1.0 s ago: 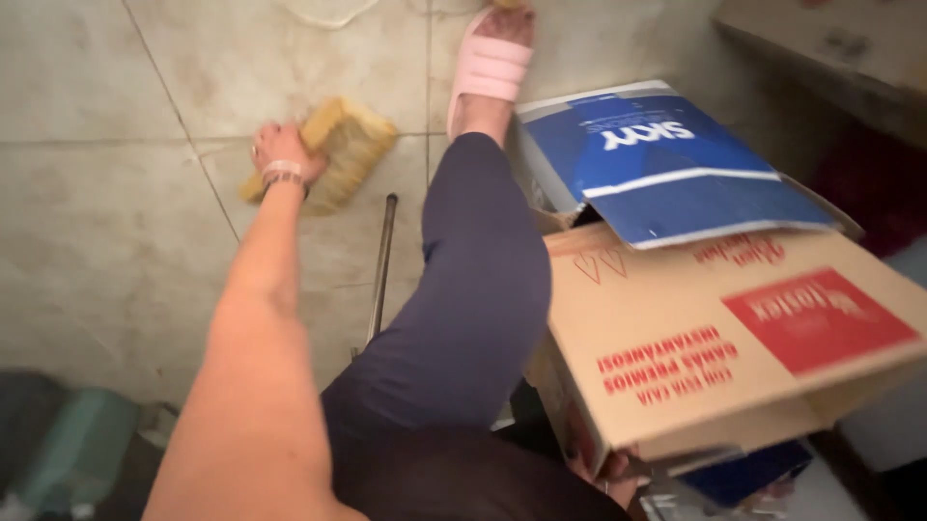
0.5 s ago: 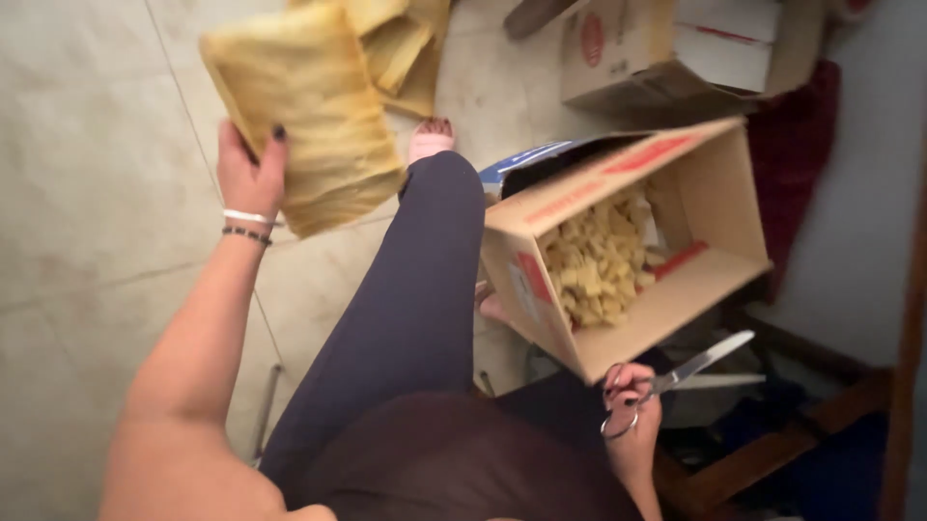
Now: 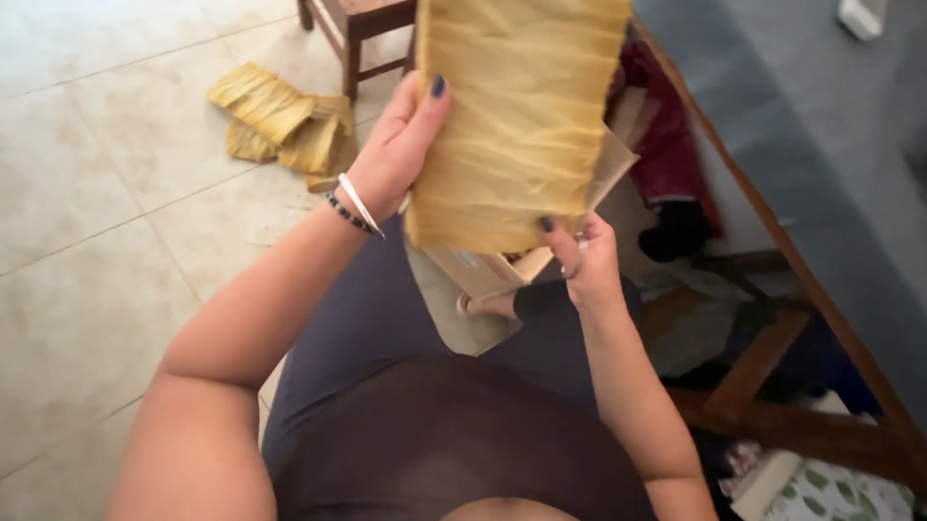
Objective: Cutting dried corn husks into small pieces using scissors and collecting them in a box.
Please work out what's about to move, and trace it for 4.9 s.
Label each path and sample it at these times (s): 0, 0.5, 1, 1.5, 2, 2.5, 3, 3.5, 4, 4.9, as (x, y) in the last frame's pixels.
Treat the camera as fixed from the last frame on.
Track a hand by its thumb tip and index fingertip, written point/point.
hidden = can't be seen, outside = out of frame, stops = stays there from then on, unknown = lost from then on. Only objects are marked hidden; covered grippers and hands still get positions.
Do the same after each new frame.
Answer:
yellow wrinkled rectangular sheet: (514, 116) (593, 157) (593, 163) (603, 164) (602, 177) (596, 182) (560, 171) (490, 182) (437, 175) (423, 185)
metal scissors: (579, 246) (572, 265) (572, 267) (586, 265) (590, 272) (586, 279) (574, 269) (583, 210) (537, 258) (516, 262)
left hand: (436, 89)/(451, 103) (580, 196)/(580, 151) (543, 169)/(553, 168) (168, 203)/(167, 191) (302, 210)/(298, 197) (465, 162)/(465, 173) (282, 237)/(281, 219) (479, 248)/(488, 227) (455, 249)/(455, 220) (440, 243)/(438, 215)
right hand: (547, 224)/(549, 217) (597, 250)/(576, 265) (604, 276)/(573, 261) (607, 272)/(588, 258) (615, 280)/(591, 267) (612, 286)/(586, 274) (588, 261)/(565, 269) (556, 237)/(560, 240) (515, 290)/(531, 292) (514, 287)/(508, 303)

